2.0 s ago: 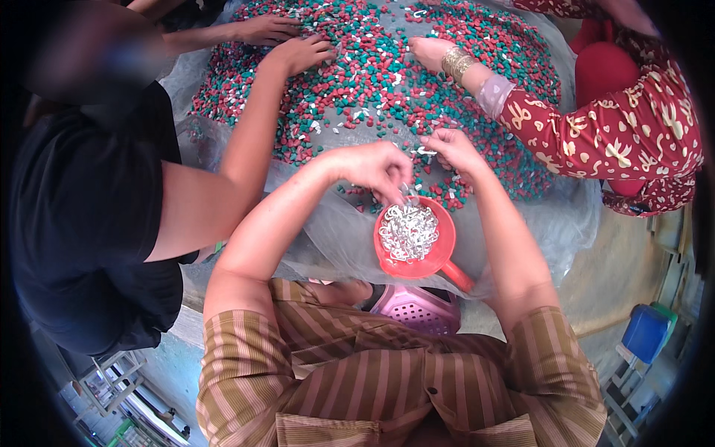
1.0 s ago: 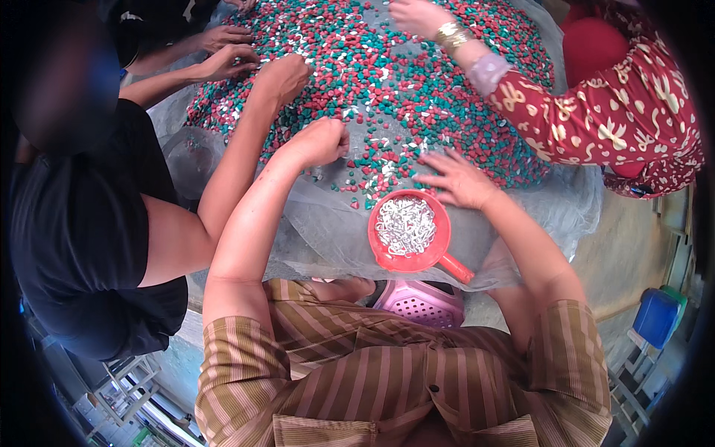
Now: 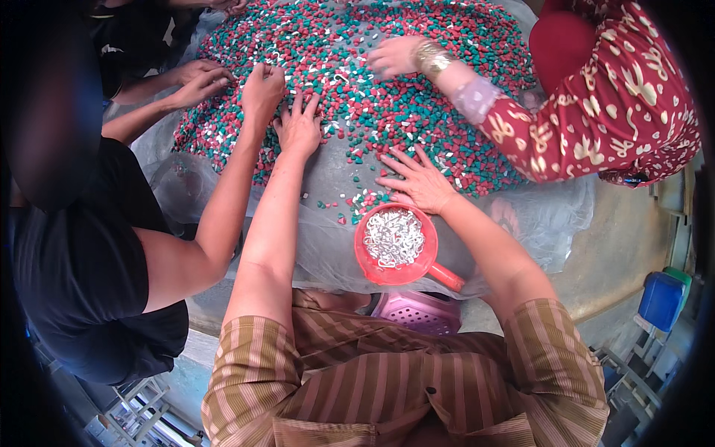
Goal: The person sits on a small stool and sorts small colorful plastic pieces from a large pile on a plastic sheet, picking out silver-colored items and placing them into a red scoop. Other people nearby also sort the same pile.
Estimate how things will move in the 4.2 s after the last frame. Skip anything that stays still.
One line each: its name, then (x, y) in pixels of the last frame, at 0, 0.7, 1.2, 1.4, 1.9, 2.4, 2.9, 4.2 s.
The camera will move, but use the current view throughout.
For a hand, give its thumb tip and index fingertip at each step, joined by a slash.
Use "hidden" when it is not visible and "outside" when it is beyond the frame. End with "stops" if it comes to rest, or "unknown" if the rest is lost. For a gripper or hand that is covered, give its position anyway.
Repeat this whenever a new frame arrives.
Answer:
bunch of silver metal hooks: hidden hidden (409, 143) (425, 128) (416, 158) hidden hidden (378, 163)
left hand: (319, 119)/(316, 98) (366, 187)/(368, 177) (340, 153)/(334, 134) (360, 133)/(355, 110) (319, 129)/(316, 112) (336, 152)/(332, 136) (342, 119)/(346, 102) (343, 159)/(339, 152)
right hand: (394, 197)/(379, 179) (393, 188)/(391, 175) (409, 141)/(411, 140) (426, 129)/(425, 126) (419, 145)/(418, 147) (404, 162)/(401, 144) (402, 162)/(398, 148) (379, 161)/(387, 163)

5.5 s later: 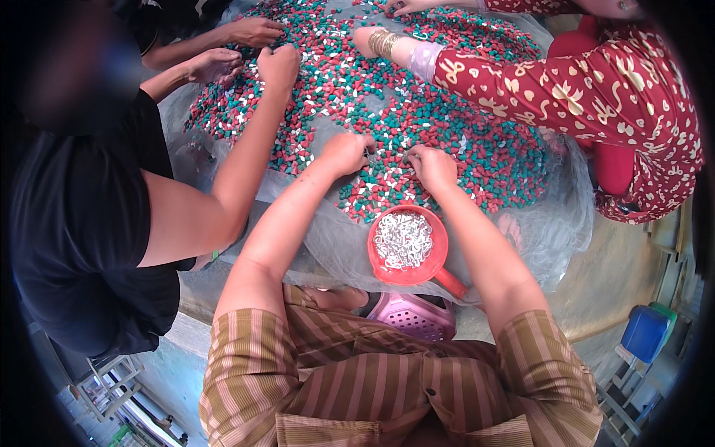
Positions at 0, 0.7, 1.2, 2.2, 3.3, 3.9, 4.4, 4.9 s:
bunch of silver metal hooks: (408, 158) (414, 239) hidden hidden hidden hidden hidden hidden
left hand: (364, 160)/(366, 152) (391, 253)/(393, 238) (319, 145)/(308, 129) (386, 163)/(378, 159) (341, 120)/(335, 99) (342, 152)/(343, 147) (351, 176)/(354, 169) (340, 178)/(341, 166)
right hand: (411, 158)/(411, 154) (419, 245)/(401, 236) (403, 174)/(397, 161) (435, 161)/(432, 138) (415, 192)/(412, 174) (404, 176)/(400, 157) (399, 173)/(399, 160) (384, 165)/(393, 168)

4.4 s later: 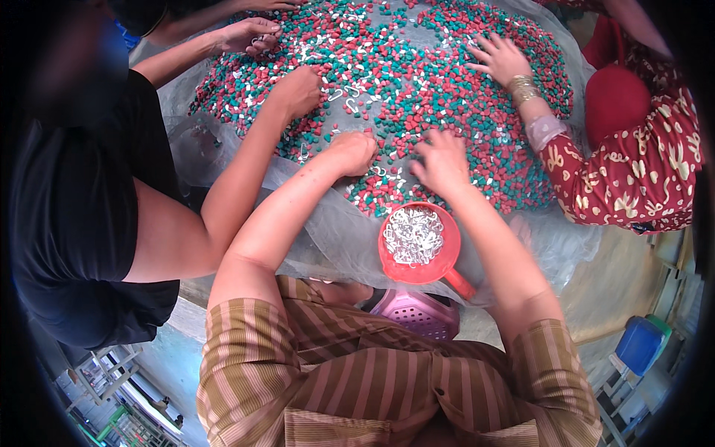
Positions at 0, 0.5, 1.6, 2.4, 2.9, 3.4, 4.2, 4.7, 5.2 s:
bunch of silver metal hooks: hidden hidden (342, 93) hidden hidden hidden hidden (311, 169) (317, 162)
left hand: (364, 165)/(366, 158) (352, 167)/(353, 154) (335, 96)/(334, 97) (345, 153)/(344, 146) (350, 157)/(346, 152) (351, 158)/(349, 150) (299, 157)/(298, 152) (303, 174)/(300, 165) (319, 158)/(302, 161)
right hand: (414, 167)/(416, 153) (399, 157)/(408, 160) (386, 167)/(390, 163) (491, 242)/(484, 217) (446, 230)/(455, 217) (451, 222)/(451, 218) (451, 220)/(450, 215) stops

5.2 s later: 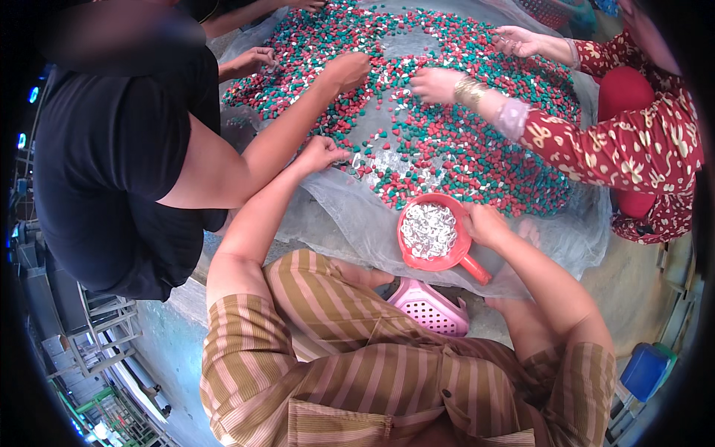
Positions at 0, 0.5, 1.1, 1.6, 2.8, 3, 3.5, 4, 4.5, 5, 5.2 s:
red plastic scoop: (435, 231) (434, 232) (434, 233) (437, 240) (443, 249) stops
bunch of silver metal hooks: (346, 160) (355, 163) (345, 165) (445, 231) hidden hidden hidden hidden hidden hidden hidden
left hand: (349, 156)/(332, 157) (352, 168)/(357, 154) (340, 167)/(338, 164) (435, 232)/(439, 226) (362, 144)/(364, 129) (361, 137)/(363, 128) (388, 152)/(394, 133) (349, 140)/(352, 130) (402, 186)/(400, 176) (382, 149)/(380, 144) (385, 152)/(383, 147)

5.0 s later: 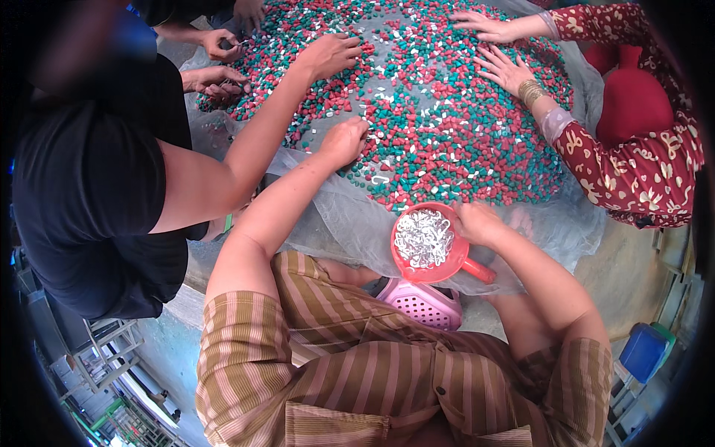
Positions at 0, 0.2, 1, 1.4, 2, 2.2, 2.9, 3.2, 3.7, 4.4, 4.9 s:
left hand: (362, 140)/(360, 134) (366, 143)/(364, 138) (385, 178)/(381, 180) (386, 176)/(383, 177) (411, 172)/(413, 160) (387, 144)/(383, 121) (359, 126)/(362, 108) (352, 117)/(355, 108) (371, 142)/(369, 132) (386, 143)/(382, 132) (393, 157)/(390, 153)

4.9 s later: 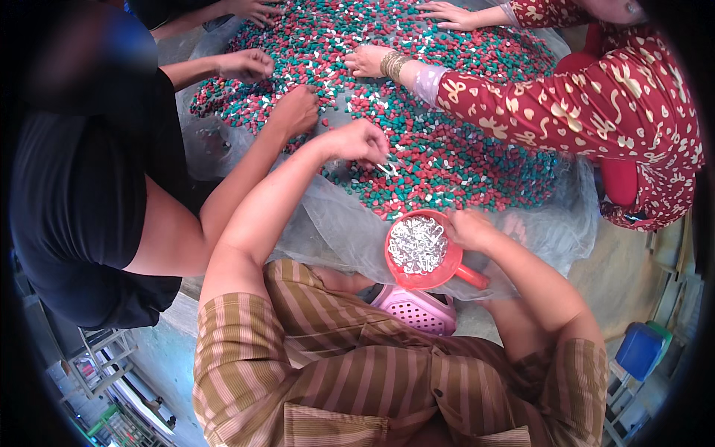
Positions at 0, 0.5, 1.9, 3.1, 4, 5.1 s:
bunch of silver metal hooks: (385, 168) hidden (344, 119) (342, 123) (360, 132) (367, 140)
left hand: (385, 164)/(383, 161) (406, 160)/(390, 136) (351, 138)/(352, 134) (346, 118)/(345, 119) (358, 141)/(364, 136) (363, 149)/(363, 143)
right hand: (450, 224)/(454, 223) (448, 223)/(452, 225) (450, 227)/(452, 226) (390, 148)/(400, 149) (371, 164)/(378, 159) (381, 166)/(387, 167)

